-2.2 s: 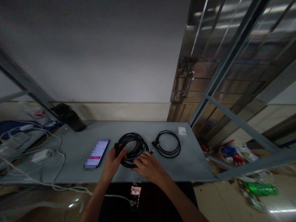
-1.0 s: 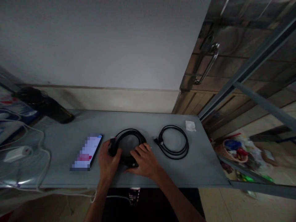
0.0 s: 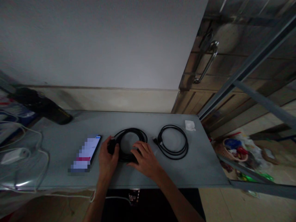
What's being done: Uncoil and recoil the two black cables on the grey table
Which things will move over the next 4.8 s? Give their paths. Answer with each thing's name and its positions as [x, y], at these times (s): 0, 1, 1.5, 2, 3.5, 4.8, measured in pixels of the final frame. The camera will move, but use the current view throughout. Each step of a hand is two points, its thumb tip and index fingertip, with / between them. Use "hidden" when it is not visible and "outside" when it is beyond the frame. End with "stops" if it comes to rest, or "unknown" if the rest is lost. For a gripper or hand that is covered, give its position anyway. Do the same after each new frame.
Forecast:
black cable: [173, 142] [178, 150] [178, 151] [179, 152] [166, 174] [179, 180]
left hand: [118, 144]/[113, 137] [108, 146]/[105, 143] [133, 165]/[134, 161] [160, 167]/[162, 164] [140, 184]/[143, 171] [104, 183]/[111, 174]
right hand: [126, 166]/[130, 153] [171, 163]/[172, 163] [167, 167]/[166, 155] [168, 165]/[168, 156] [195, 199]/[186, 203] outside/[251, 210]

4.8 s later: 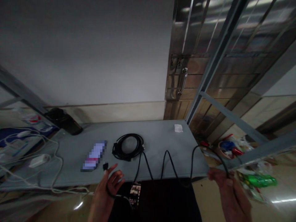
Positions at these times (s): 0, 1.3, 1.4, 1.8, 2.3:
black cable: [166, 165] [129, 146] [129, 146] [130, 147] [153, 156]
bundle of coiled black cables: [129, 147] [129, 147] [129, 148] [130, 149] [153, 156]
left hand: [111, 168]/[115, 165] [120, 146]/[117, 144] [120, 147]/[115, 144] [121, 148]/[117, 144] [127, 151]/[126, 149]
right hand: [224, 181]/[213, 178] [127, 162]/[129, 157] [124, 165]/[127, 156] [124, 165]/[130, 157] [157, 171]/[157, 164]

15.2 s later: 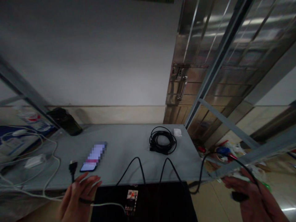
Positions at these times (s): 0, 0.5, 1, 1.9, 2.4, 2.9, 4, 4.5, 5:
black cable: [164, 170] [134, 168] [124, 177] [126, 150] [128, 146] [127, 144] stops
black cable: [163, 140] [163, 140] [163, 140] [163, 140] [163, 140] [162, 141] [162, 144] [192, 116] hidden
left hand: [77, 183]/[86, 177] [102, 179]/[109, 173] [110, 174]/[117, 168] [119, 148]/[112, 145] [124, 153]/[127, 149] [130, 155]/[131, 151] [126, 153]/[125, 150] [130, 157]/[130, 154] [157, 167]/[159, 160]
right hand: [249, 185]/[240, 172] [155, 181]/[145, 171] [129, 197]/[124, 195] [149, 152]/[146, 146] [156, 152]/[158, 145] [156, 151]/[159, 149] [163, 143]/[164, 148] [211, 108]/[203, 123] unknown

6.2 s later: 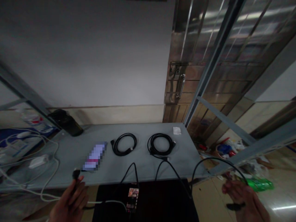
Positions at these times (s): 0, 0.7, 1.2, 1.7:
black cable: [162, 170] [127, 179] [128, 177] [125, 144]
left hand: [77, 187]/[75, 181] [112, 179]/[115, 172] [113, 177]/[118, 177] [117, 138]/[118, 143]
right hand: [243, 186]/[231, 185] [130, 217]/[128, 202] [126, 214]/[132, 207] [156, 166]/[150, 158]

